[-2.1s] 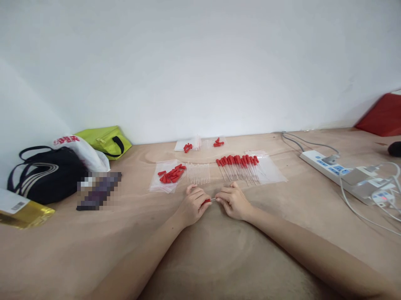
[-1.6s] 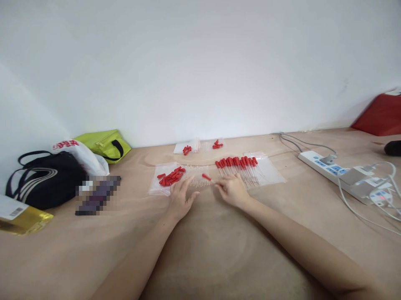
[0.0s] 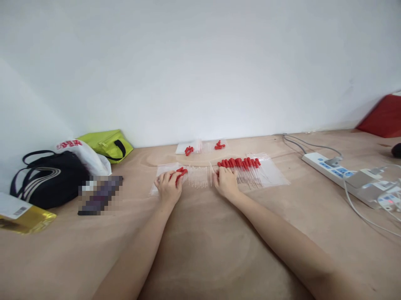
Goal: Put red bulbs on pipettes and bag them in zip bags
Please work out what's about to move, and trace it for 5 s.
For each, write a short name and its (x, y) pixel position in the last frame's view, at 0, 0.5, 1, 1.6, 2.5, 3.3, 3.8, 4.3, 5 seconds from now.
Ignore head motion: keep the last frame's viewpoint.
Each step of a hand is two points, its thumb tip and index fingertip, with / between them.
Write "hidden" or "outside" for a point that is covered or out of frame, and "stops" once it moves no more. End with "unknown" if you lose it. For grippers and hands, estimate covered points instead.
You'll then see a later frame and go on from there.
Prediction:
red rubber bulb: (179, 177) (208, 197) (209, 195) (210, 201) (207, 201) (218, 166) hidden hidden hidden
clear glass pipette: (213, 172) (228, 193) (223, 196) (221, 198) (219, 199) (222, 177) hidden hidden hidden
red rubber bulb: hidden hidden hidden hidden hidden (177, 182) (177, 182) (182, 182) (208, 195)
clear glass pipette: hidden hidden hidden hidden hidden hidden hidden (207, 176) (222, 193)
left hand: (182, 177)/(181, 176) (211, 202)/(212, 193) (211, 197)/(211, 198) (214, 200)/(215, 203) (215, 206)/(213, 200) (183, 184)/(180, 179) (179, 183)/(177, 182) (181, 183)/(183, 182) (211, 196)/(212, 196)
right hand: (215, 174)/(216, 176) (234, 195)/(226, 192) (228, 198)/(223, 198) (227, 196)/(221, 199) (220, 199)/(218, 203) (221, 173)/(222, 171) (211, 173)/(214, 176) (209, 175)/(211, 176) (227, 196)/(219, 194)

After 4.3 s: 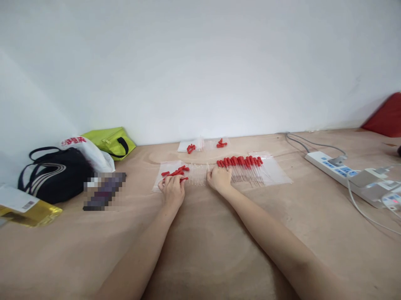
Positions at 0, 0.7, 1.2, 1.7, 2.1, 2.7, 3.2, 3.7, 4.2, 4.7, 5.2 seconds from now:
red rubber bulb: (184, 179) (210, 192) (212, 197) (211, 200) (211, 196) (220, 163) hidden hidden hidden hidden hidden
clear glass pipette: (209, 173) (224, 190) (223, 194) (222, 197) (221, 197) (223, 173) hidden hidden hidden hidden hidden
red rubber bulb: hidden hidden hidden hidden hidden hidden hidden (175, 178) (206, 190) (209, 190) (210, 192)
clear glass pipette: hidden hidden hidden hidden hidden hidden hidden (208, 175) (225, 183) (226, 188) (223, 192)
left hand: (183, 180)/(185, 179) (212, 193)/(214, 193) (215, 197)/(216, 198) (217, 200)/(215, 202) (214, 197)/(214, 199) (201, 190)/(200, 192) (195, 185)/(192, 183) (176, 177)/(176, 175) (200, 192)/(201, 191) (210, 191)/(211, 192) (210, 193)/(212, 194)
right hand: (211, 172)/(213, 174) (229, 194)/(221, 191) (229, 194)/(219, 194) (226, 197)/(221, 199) (221, 197)/(218, 199) (224, 168)/(225, 166) (216, 171)/(218, 171) (210, 174)/(213, 178) (231, 186)/(228, 188) (230, 191)/(227, 192) (228, 194)/(225, 195)

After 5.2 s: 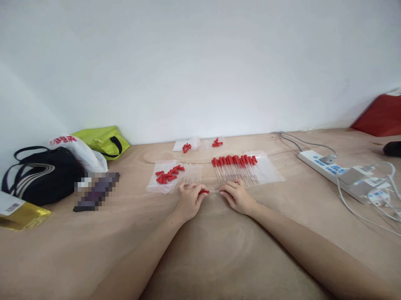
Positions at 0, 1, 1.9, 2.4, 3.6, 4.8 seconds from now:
red rubber bulb: (205, 192) (205, 199) (215, 164) hidden hidden hidden
clear glass pipette: (218, 192) (216, 198) (219, 174) hidden hidden hidden
red rubber bulb: hidden hidden hidden hidden (175, 180) (203, 190)
clear glass pipette: hidden hidden hidden hidden (205, 173) (218, 191)
left hand: (205, 192)/(207, 193) (210, 200)/(210, 202) (199, 192)/(198, 194) (185, 181)/(183, 177) (177, 181)/(177, 173) (207, 193)/(208, 188)
right hand: (223, 193)/(219, 194) (219, 197)/(217, 201) (221, 166)/(221, 166) (208, 172)/(209, 172) (212, 177)/(211, 173) (224, 192)/(219, 192)

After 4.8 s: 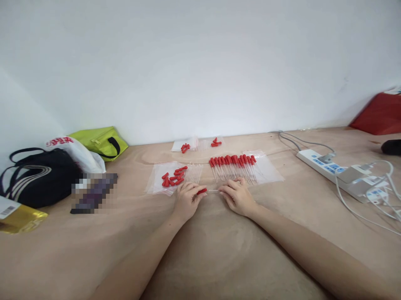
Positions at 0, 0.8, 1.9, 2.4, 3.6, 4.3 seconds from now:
red rubber bulb: (202, 191) (205, 197) (202, 192) (211, 163) stops
clear glass pipette: (217, 191) (217, 194) (214, 193) (215, 175) stops
red rubber bulb: hidden hidden hidden (180, 182) (197, 191) (204, 192)
clear glass pipette: hidden hidden hidden hidden (204, 172) (218, 190)
left hand: (206, 194)/(207, 189) (208, 197)/(209, 199) (201, 193)/(204, 189) (185, 184)/(184, 179) (199, 193)/(199, 188) (205, 192)/(206, 194)
right hand: (223, 192)/(218, 192) (223, 195)/(219, 197) (215, 195)/(216, 196) (227, 164)/(228, 164) (206, 172)/(209, 174) (223, 194)/(217, 193)

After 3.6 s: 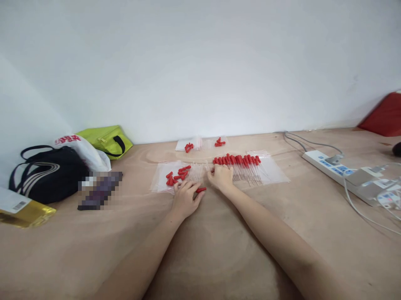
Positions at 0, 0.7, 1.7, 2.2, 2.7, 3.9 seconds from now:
red rubber bulb: (201, 190) (208, 191) (210, 196) (209, 200) (208, 193) (207, 166)
clear glass pipette: (207, 171) (222, 190) (220, 195) (219, 198) (218, 196) (213, 175)
left hand: (203, 192)/(203, 187) (209, 191)/(210, 194) (211, 196)/(213, 199) (213, 201)/(214, 202) (209, 194)/(211, 191) (183, 179)/(182, 177)
right hand: (210, 171)/(212, 173) (227, 193)/(221, 192) (227, 194)/(220, 196) (223, 197)/(220, 201) (218, 197)/(220, 199) (215, 168)/(217, 170)

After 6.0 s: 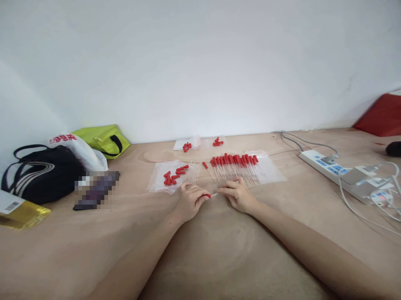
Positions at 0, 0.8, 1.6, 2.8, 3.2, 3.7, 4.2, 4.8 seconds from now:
red rubber bulb: (206, 196) (206, 198) (209, 170) (210, 163) stops
clear glass pipette: (217, 193) (217, 196) (218, 179) hidden hidden hidden (216, 174) (216, 174)
red rubber bulb: (185, 167) (185, 167) (185, 167) (185, 168) (183, 166) (179, 161) (200, 189) (202, 190)
clear glass pipette: hidden hidden hidden hidden (197, 172) (202, 169) (221, 188) (216, 189)
left hand: (208, 195)/(210, 198) (210, 198)/(210, 200) (188, 180)/(185, 172) (187, 171)/(187, 170) (185, 168)/(184, 167) (183, 162)/(178, 158) (200, 194)/(195, 194) (204, 193)/(206, 188)
right hand: (227, 193)/(215, 193) (222, 196)/(219, 200) (218, 180)/(215, 177) (211, 170)/(214, 171) (200, 170)/(204, 174) (206, 169)/(208, 171) (228, 190)/(219, 188) (222, 191)/(216, 190)

